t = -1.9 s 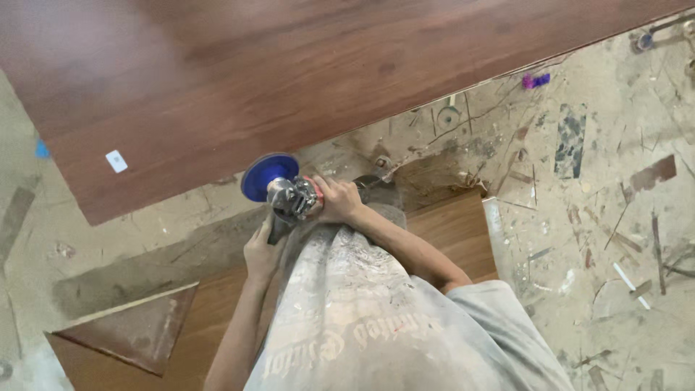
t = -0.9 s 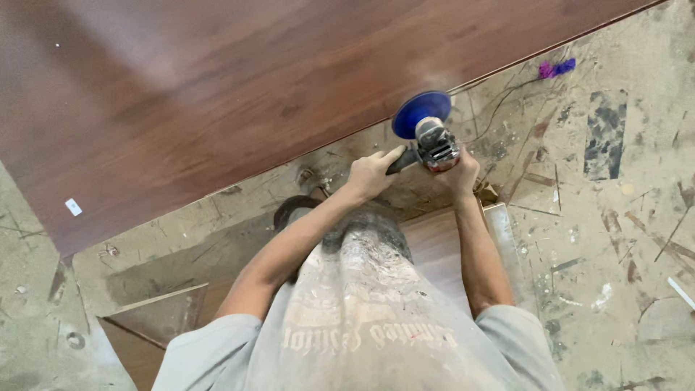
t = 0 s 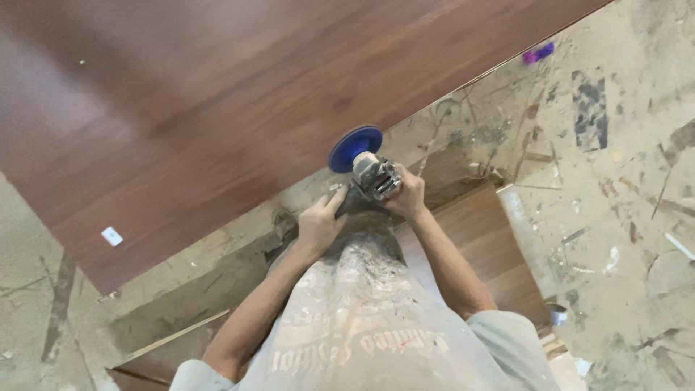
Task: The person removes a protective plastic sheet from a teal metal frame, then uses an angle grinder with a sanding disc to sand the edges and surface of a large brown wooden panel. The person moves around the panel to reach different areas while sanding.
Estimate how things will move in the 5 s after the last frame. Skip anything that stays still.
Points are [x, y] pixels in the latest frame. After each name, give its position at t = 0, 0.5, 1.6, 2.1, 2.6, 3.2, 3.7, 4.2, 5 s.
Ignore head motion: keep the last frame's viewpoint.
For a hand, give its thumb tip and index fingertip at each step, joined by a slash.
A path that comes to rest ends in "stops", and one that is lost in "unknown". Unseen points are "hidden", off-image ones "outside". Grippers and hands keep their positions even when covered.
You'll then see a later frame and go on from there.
red angle grinder with blue sanding disc: [372, 174] [268, 238] [308, 220] [209, 271] [166, 297] [224, 274] [155, 299] [200, 276] [272, 234]
left hand: [346, 215]/[347, 184] [247, 279]/[240, 252] [278, 256]/[277, 227] [188, 312]/[176, 285] [169, 326]/[158, 305] [196, 307]/[192, 282] [145, 337]/[130, 316] [176, 315]/[167, 292] [249, 270]/[243, 246]
right hand: [372, 189]/[386, 166] [277, 245]/[281, 220] [303, 234]/[318, 214] [214, 280]/[222, 257] [179, 307]/[177, 279] [219, 290]/[233, 268] [168, 312]/[173, 286] [211, 292]/[214, 270] [277, 249]/[286, 227]

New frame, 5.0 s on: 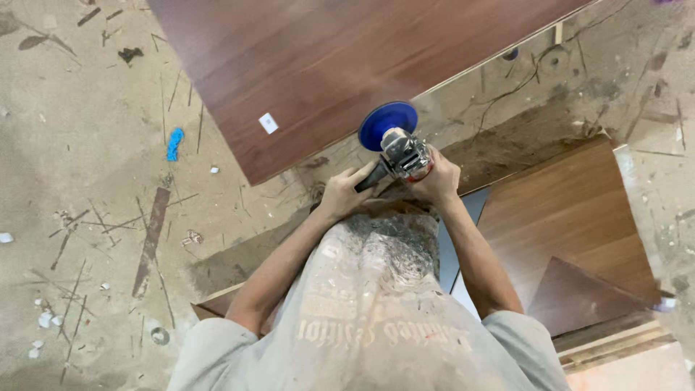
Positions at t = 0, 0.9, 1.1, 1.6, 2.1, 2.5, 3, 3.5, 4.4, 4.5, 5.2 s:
red angle grinder with blue sanding disc: [403, 151] [603, 68] [627, 63] outside outside outside outside outside outside outside outside
left hand: [374, 189]/[373, 161] [562, 110]/[574, 72] [590, 97]/[602, 62] [670, 41]/[680, 5] outside outside outside outside outside outside outside
right hand: [403, 170]/[419, 144] [586, 94]/[615, 65] [608, 92]/[632, 68] [678, 38]/outside outside outside outside outside outside outside outside

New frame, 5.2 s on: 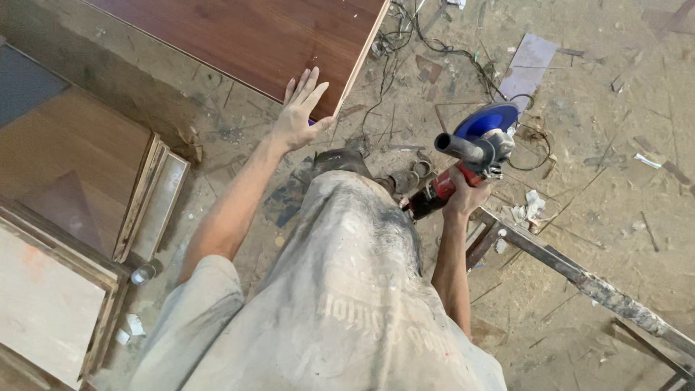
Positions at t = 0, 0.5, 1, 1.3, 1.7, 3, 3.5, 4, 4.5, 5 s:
red angle grinder with blue sanding disc: [476, 159] [488, 148] [527, 90] [570, 2] outside outside [368, 86] [335, 174] outside outside
left hand: [334, 117]/[325, 77] [333, 123]/[329, 76] [331, 134]/[329, 90] [329, 144]/[327, 104] [322, 132]/[305, 93] [412, 20]/[395, 28] [386, 131]/[359, 124] [366, 203]/[341, 206] [436, 99]/[403, 83] [613, 35]/outside
right hand: [455, 169]/[468, 163] [464, 161]/[477, 155] [502, 107]/[517, 100] [540, 34]/[549, 27] outside outside [394, 95]/[377, 61] [363, 169]/[341, 142] [458, 18]/outside outside

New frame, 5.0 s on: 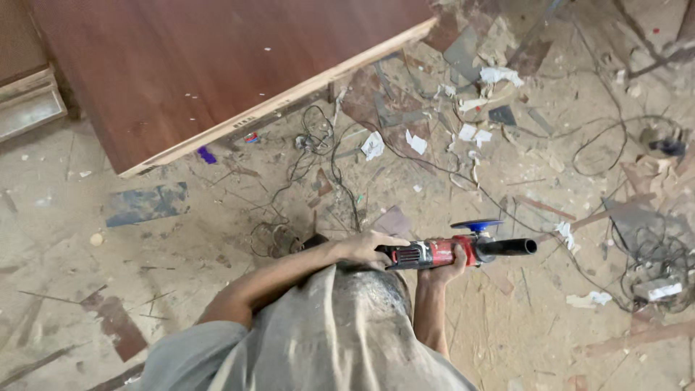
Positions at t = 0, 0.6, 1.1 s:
red angle grinder with blue sanding disc: [458, 251] [535, 313] [569, 338]
left hand: [388, 267]/[408, 243] [479, 290]/[505, 294] [530, 309]/[521, 316]
right hand: [459, 250]/[451, 240] [559, 299]/[552, 294] [570, 351]/[562, 330]

